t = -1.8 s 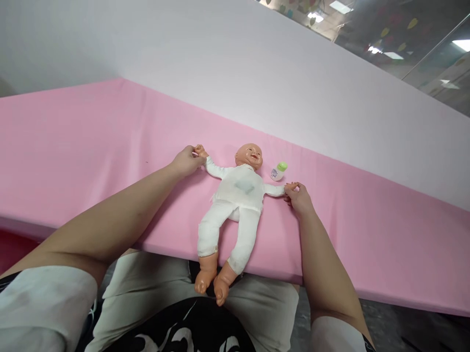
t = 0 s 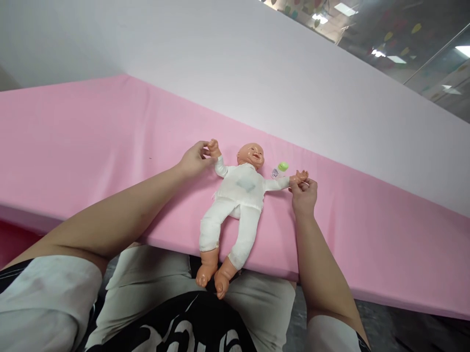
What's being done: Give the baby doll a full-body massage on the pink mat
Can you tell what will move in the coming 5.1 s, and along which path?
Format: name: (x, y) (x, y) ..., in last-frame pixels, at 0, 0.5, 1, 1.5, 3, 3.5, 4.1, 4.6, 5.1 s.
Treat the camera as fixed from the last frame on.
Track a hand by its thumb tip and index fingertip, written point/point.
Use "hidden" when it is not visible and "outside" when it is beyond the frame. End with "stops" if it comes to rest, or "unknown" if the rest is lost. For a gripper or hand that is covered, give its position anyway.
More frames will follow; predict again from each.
left hand: (217, 163)/(214, 151) (228, 189)/(235, 184) (219, 164)/(217, 151) (211, 164)/(207, 152) (236, 191)/(245, 184) (240, 214)/(253, 212) (231, 186)/(238, 185) (241, 213)/(247, 207) (238, 194)/(244, 189)
right hand: (290, 180)/(300, 178) (260, 200)/(259, 192) (283, 182)/(293, 172) (287, 183)/(299, 180) (270, 183)/(273, 174) (287, 186)/(297, 182) (264, 188)/(256, 176) (288, 181)/(301, 171) (288, 180)/(300, 175)

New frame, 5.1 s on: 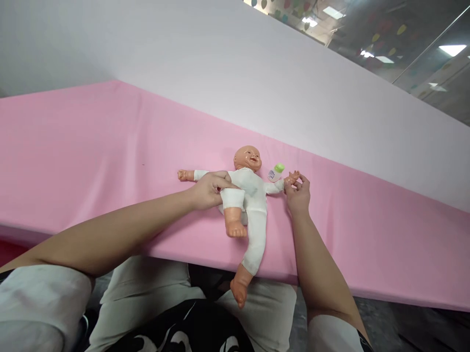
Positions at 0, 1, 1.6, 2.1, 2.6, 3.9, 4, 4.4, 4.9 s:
left hand: (235, 199)/(241, 193) (238, 210)/(244, 203) (236, 203)/(243, 199) (229, 192)/(233, 194) (236, 211)/(241, 209) (227, 194)/(234, 194) (230, 198)/(237, 196) (236, 224)/(243, 222) (228, 192)/(232, 190)
right hand: (285, 182)/(297, 176) (285, 180)/(289, 176) (287, 180)/(299, 174) (263, 192)/(251, 180) (280, 181)/(285, 174) (265, 186)/(271, 178) (275, 183)/(282, 176) (284, 187)/(294, 183) (268, 184)/(268, 175)

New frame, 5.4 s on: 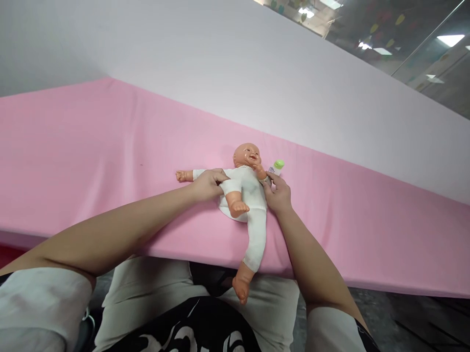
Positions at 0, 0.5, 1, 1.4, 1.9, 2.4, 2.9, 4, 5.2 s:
baby doll in white outfit: (245, 195) (246, 194) (247, 194) (246, 195) (246, 195) (245, 195) (237, 191) (236, 187) (235, 188)
left hand: (227, 191)/(232, 191) (238, 221)/(245, 219) (229, 190)/(237, 186) (226, 189)/(232, 189) (237, 217)/(241, 214) (223, 230)/(240, 228) (230, 181)/(224, 176) (226, 181)/(221, 156) (226, 181)/(217, 157)
right hand: (264, 183)/(265, 172) (285, 181)/(291, 178) (275, 179)/(280, 166) (262, 188)/(250, 179) (286, 177)/(293, 171) (286, 184)/(297, 180) (255, 195)/(247, 181) (256, 193)/(264, 178) (234, 236)/(236, 206)

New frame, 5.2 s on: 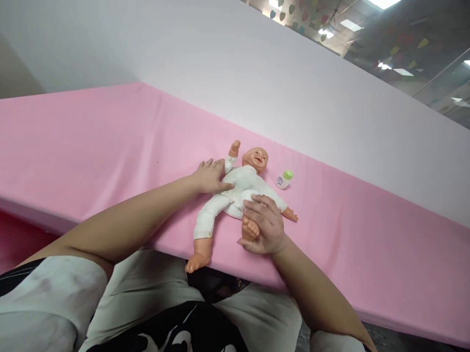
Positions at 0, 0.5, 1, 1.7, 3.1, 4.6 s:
left hand: (234, 186)/(227, 161) (230, 185)/(217, 157) (231, 186)/(248, 170) (228, 184)/(223, 164) (228, 184)/(231, 162) (227, 185)/(231, 164)
right hand: (237, 243)/(242, 213) (214, 285)/(220, 255) (243, 211)/(245, 196) (222, 265)/(231, 240) (247, 209)/(256, 194) (247, 207)/(256, 192)

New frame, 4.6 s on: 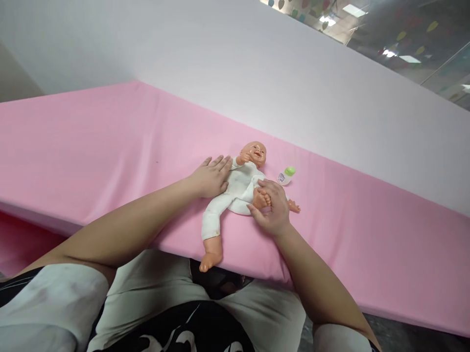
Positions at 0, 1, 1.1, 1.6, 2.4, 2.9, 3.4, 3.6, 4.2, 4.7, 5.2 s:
left hand: (227, 183)/(231, 162) (230, 188)/(243, 166) (233, 191)/(248, 170) (230, 187)/(233, 162) (226, 184)/(217, 163) (231, 182)/(241, 163) (226, 185)/(228, 160) (225, 185)/(221, 172) (224, 185)/(229, 156) (232, 184)/(246, 171) (220, 186)/(221, 173)
right hand: (249, 205)/(257, 190) (235, 227)/(236, 215) (244, 213)/(247, 199) (250, 204)/(256, 190) (212, 289)/(220, 259) (241, 208)/(246, 193) (245, 211)/(254, 197) (223, 264)/(231, 239) (221, 266)/(227, 239) (249, 193)/(258, 181) (212, 292)/(221, 257)

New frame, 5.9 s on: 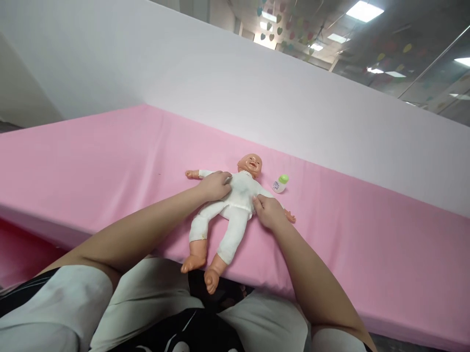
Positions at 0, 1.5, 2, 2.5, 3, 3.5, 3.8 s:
baby doll in white outfit: (239, 199) (235, 191) (237, 192) (240, 190) (244, 191) stops
right hand: (253, 197)/(256, 209) (258, 192)/(262, 176) (254, 197)/(258, 179) (255, 197)/(256, 186) (259, 194)/(258, 188) (238, 208)/(259, 183) (244, 213)/(262, 182)

